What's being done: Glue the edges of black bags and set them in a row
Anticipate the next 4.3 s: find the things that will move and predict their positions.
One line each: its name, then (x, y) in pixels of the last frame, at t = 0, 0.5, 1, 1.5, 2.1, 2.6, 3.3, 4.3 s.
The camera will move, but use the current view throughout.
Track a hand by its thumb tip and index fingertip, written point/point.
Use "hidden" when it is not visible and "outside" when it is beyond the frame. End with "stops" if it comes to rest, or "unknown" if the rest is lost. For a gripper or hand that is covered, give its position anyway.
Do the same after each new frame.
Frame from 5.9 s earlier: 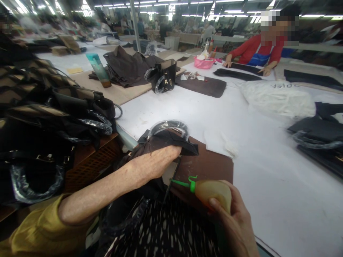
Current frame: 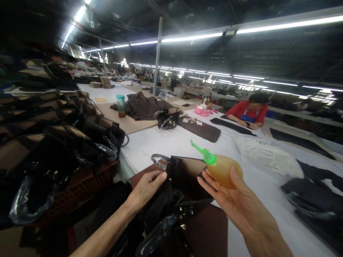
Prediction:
glue bottle with green nozzle: (222, 170) (224, 172) (223, 172) (221, 171) (216, 171) (226, 172) (273, 208) (237, 205)
black handbag with tan side panels: (177, 200) (176, 196) (173, 193) (174, 192) (174, 192) (174, 189) (154, 199) (143, 211)
left hand: (168, 173)/(170, 179) (167, 187)/(172, 179) (154, 168)/(156, 167) (175, 172)/(162, 167) (166, 165)/(165, 164) (170, 156)/(172, 155) (181, 158)/(185, 161) (173, 181)/(177, 185)
right hand: (227, 165)/(219, 162) (228, 166)/(221, 164) (228, 166)/(220, 164) (225, 166)/(219, 163) (220, 166)/(211, 164) (233, 165)/(224, 162) (276, 210)/(269, 194) (236, 208)/(249, 193)

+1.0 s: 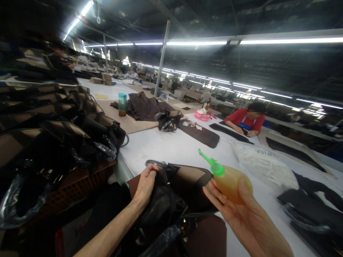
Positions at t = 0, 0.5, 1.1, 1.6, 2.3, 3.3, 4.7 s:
glue bottle with green nozzle: (230, 183) (228, 181) (223, 181) (234, 183) (281, 224) (244, 219) (236, 224)
black handbag with tan side panels: (177, 202) (178, 201) (177, 200) (178, 198) (157, 207) (144, 220) (143, 223)
left hand: (156, 173)/(158, 172) (178, 179)/(164, 172) (168, 170)/(166, 168) (173, 161)/(175, 160) (186, 164)/(189, 168) (177, 188)/(180, 193) (179, 186)/(182, 190)
right hand: (237, 177)/(226, 173) (234, 177)/(225, 172) (228, 176)/(218, 173) (242, 176)/(231, 172) (286, 227)/(276, 208) (245, 223)/(256, 207) (235, 225)/(245, 210)

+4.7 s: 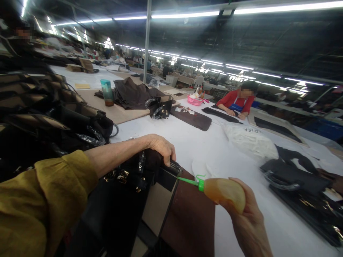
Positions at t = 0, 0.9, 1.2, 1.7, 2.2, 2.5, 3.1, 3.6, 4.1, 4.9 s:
glue bottle with green nozzle: (222, 193) (213, 214) (206, 224) (201, 232) (212, 205) (204, 193) (193, 180) (194, 184) (193, 190) (193, 194)
black handbag with tan side panels: (134, 203) (135, 196) (133, 200) (136, 196) (150, 164) (150, 162) (140, 171) (139, 182) (137, 188) (134, 197)
left hand: (168, 167)/(172, 171) (166, 167)/(170, 171) (166, 167)/(170, 171) (165, 165)/(169, 169) (175, 149)/(177, 152) (173, 155)/(175, 156) (169, 159)/(173, 157) (168, 164)/(173, 163) (164, 169)/(169, 167) (162, 176)/(167, 174)
right hand: (221, 193)/(230, 180) (214, 221)/(221, 200) (208, 231)/(214, 206) (202, 241)/(208, 213) (213, 207)/(215, 194) (206, 194)/(208, 185) (193, 182)/(200, 173) (194, 185)/(199, 177) (194, 192)/(198, 181) (193, 195)/(197, 186)

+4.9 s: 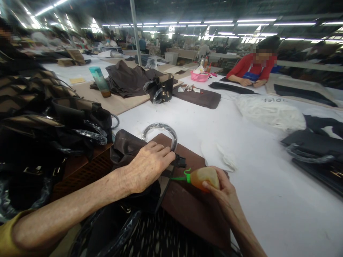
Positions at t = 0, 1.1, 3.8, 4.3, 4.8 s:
glue bottle with green nozzle: (204, 178) (204, 191) hidden (206, 215) (208, 218)
black handbag with tan side panels: (137, 189) (132, 200) (128, 192) (129, 199) (127, 199)
left hand: (166, 164)/(171, 161) (163, 170)/(170, 166) stops
right hand: (204, 180)/(208, 169) (205, 191)/(208, 180) unknown

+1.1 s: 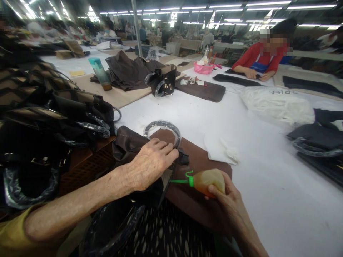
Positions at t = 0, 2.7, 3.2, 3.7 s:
glue bottle with green nozzle: (208, 182) hidden (210, 205) (211, 207)
black handbag with tan side panels: (137, 189) (133, 182) (134, 189) (132, 188)

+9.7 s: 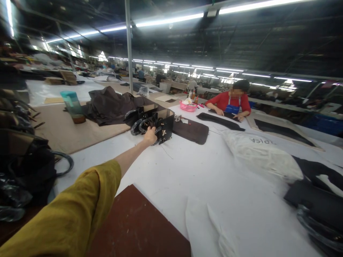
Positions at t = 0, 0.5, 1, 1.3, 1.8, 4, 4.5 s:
black handbag with tan side panels: (319, 207) (319, 207) (319, 207) (319, 207) (341, 216) hidden hidden
left hand: (159, 133)/(157, 130) (164, 143)/(155, 135) (234, 202)/(233, 183) outside outside/(341, 251) unknown

